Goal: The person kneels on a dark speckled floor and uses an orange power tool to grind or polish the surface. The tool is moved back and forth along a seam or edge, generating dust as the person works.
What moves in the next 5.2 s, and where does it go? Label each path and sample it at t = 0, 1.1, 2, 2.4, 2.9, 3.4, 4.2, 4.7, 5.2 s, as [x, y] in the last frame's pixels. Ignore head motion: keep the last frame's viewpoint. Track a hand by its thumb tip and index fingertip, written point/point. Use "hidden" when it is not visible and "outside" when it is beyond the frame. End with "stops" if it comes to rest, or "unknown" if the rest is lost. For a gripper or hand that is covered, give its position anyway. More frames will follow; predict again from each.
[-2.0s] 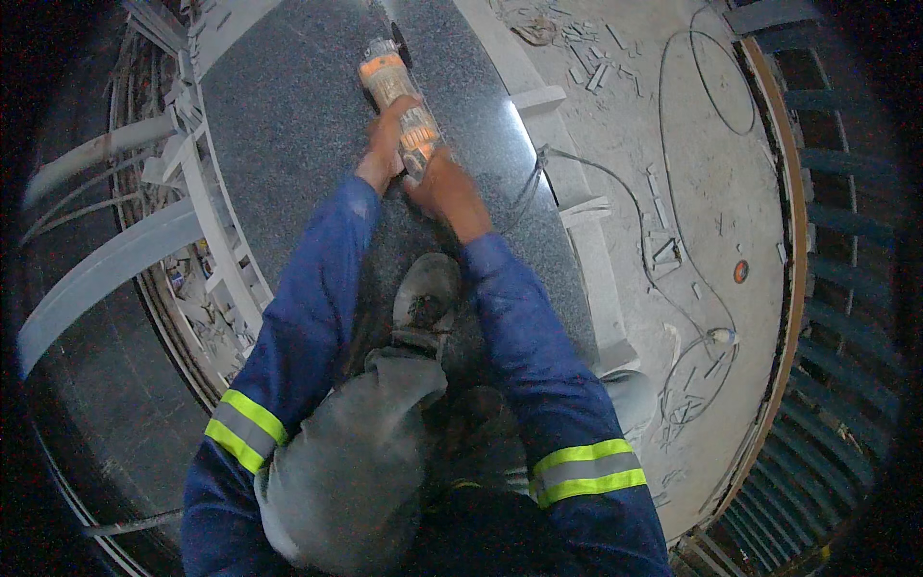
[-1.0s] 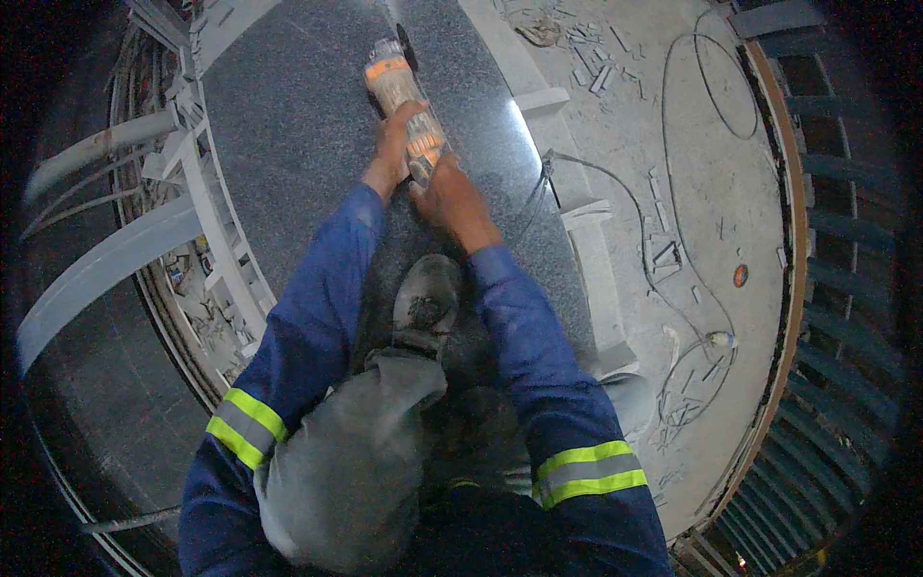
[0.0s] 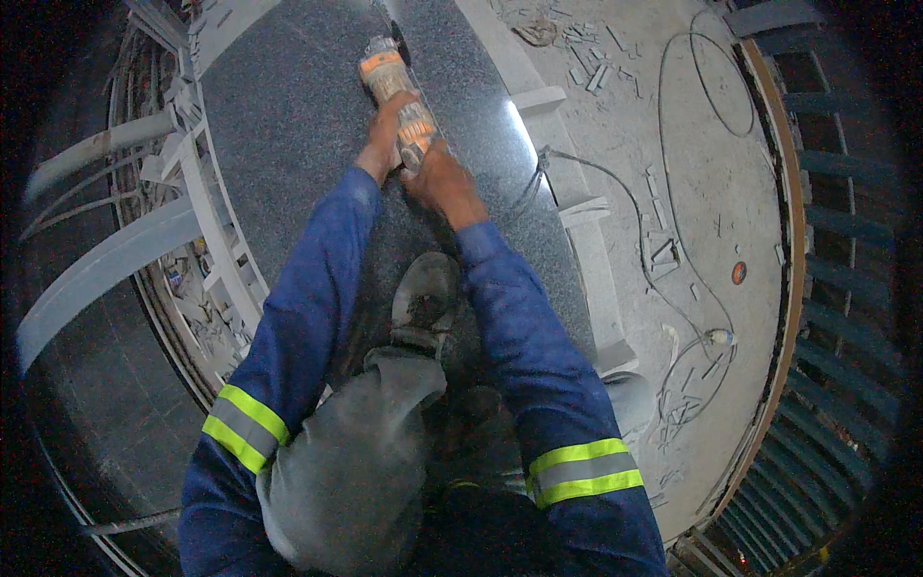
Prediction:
orange angle grinder: [399, 100] [405, 109] [396, 100] [406, 110] [401, 109] [399, 99] [401, 101] [402, 103] [409, 118]
left hand: [415, 97]/[419, 99] [420, 109]/[426, 112] [413, 99]/[419, 103] [424, 113]/[428, 116] [416, 106]/[421, 110] [412, 95]/[420, 99] [416, 96]/[422, 101] [419, 102]/[424, 104] [426, 116]/[429, 117]
right hand: [404, 174]/[438, 153] [414, 194]/[445, 172] [405, 180]/[437, 158] [417, 203]/[452, 171] [408, 192]/[440, 166] [409, 177]/[439, 154] [408, 180]/[439, 156] [410, 183]/[443, 158] [419, 202]/[450, 179]

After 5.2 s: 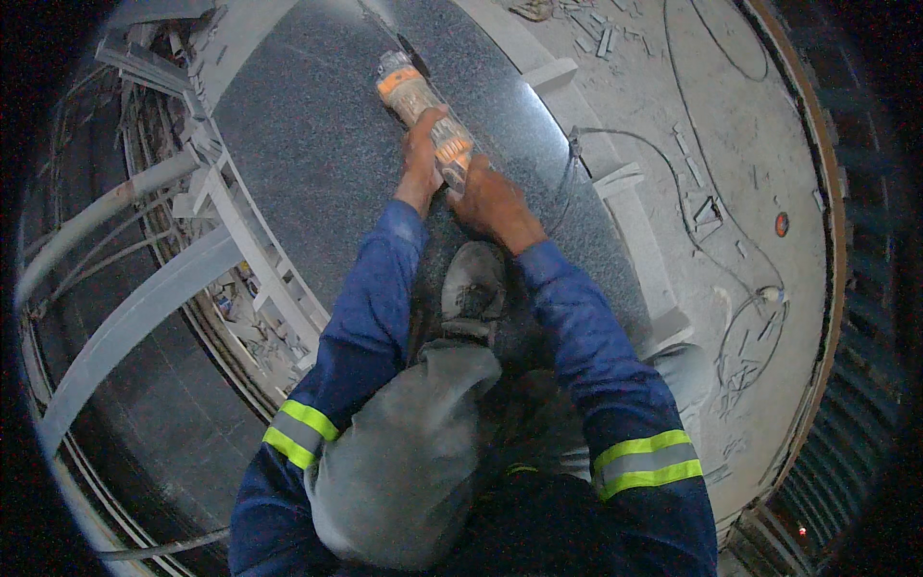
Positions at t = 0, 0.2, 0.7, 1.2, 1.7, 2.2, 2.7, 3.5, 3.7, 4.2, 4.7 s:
right hand: [451, 195]/[479, 168] [443, 179]/[467, 156] [451, 195]/[477, 172] [447, 193]/[470, 168] [442, 177]/[466, 153] [453, 190]/[472, 163] [448, 183]/[469, 157] [458, 181]/[474, 155] [465, 200]/[481, 171] [455, 180]/[471, 155] [470, 200]/[485, 172]

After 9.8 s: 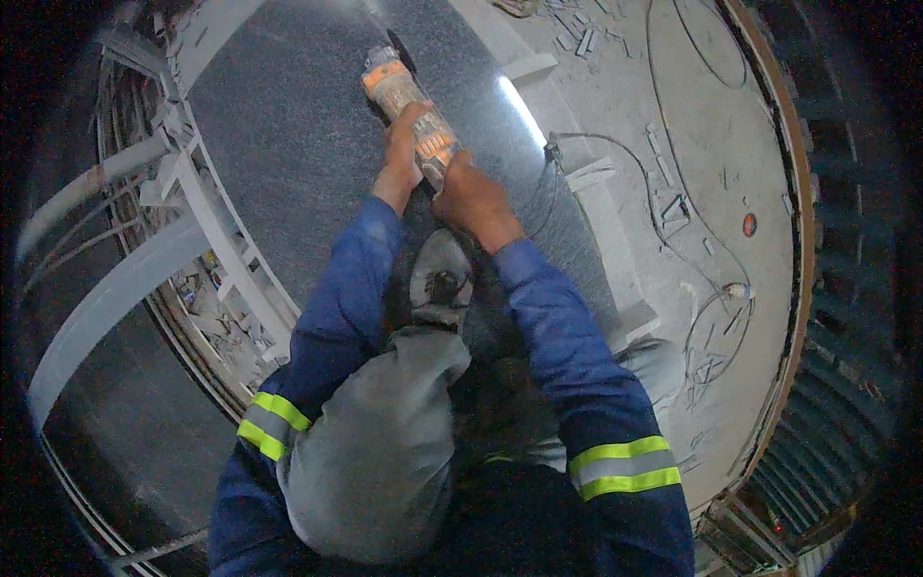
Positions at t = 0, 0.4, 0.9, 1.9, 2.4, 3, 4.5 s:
right hand: [447, 193]/[463, 173] [436, 180]/[454, 153] [438, 182]/[454, 157] [438, 196]/[455, 171] [435, 184]/[447, 157] [443, 194]/[458, 170] [431, 193]/[450, 160]

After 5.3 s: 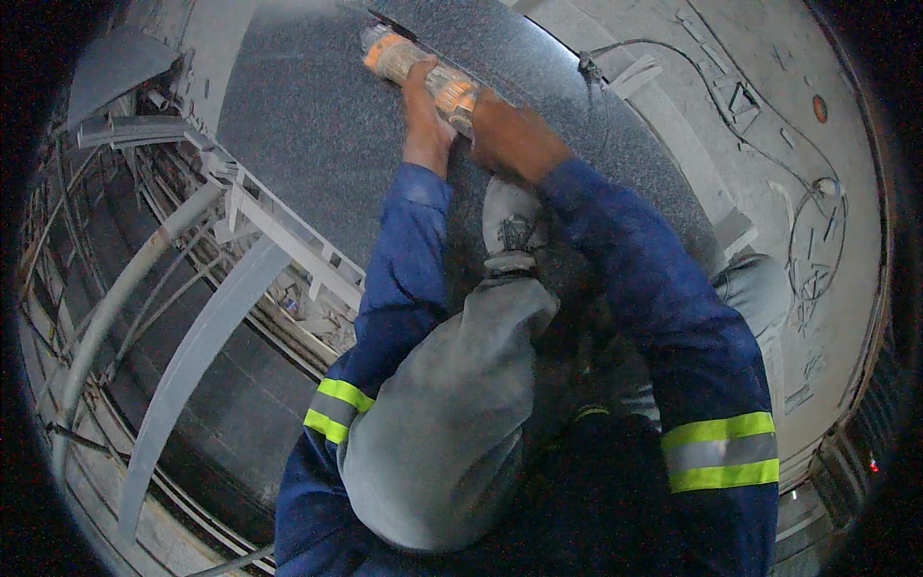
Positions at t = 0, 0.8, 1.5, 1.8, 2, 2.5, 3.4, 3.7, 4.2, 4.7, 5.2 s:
left hand: [431, 61]/[439, 61] [431, 59]/[438, 58] [443, 73]/[453, 73] [441, 73]/[450, 73] [433, 66]/[442, 65] [441, 72]/[447, 71] [437, 65]/[446, 64] [427, 57]/[435, 57] [434, 61]/[444, 60] stops
right hand: [482, 148]/[486, 111] [479, 138]/[486, 107] [494, 157]/[505, 123] [492, 157]/[500, 127] [482, 145]/[487, 113] [493, 158]/[499, 125] [485, 152]/[492, 113] [472, 142]/[479, 102] [483, 139]/[489, 109] [492, 153]/[499, 120] [488, 142]/[495, 104]

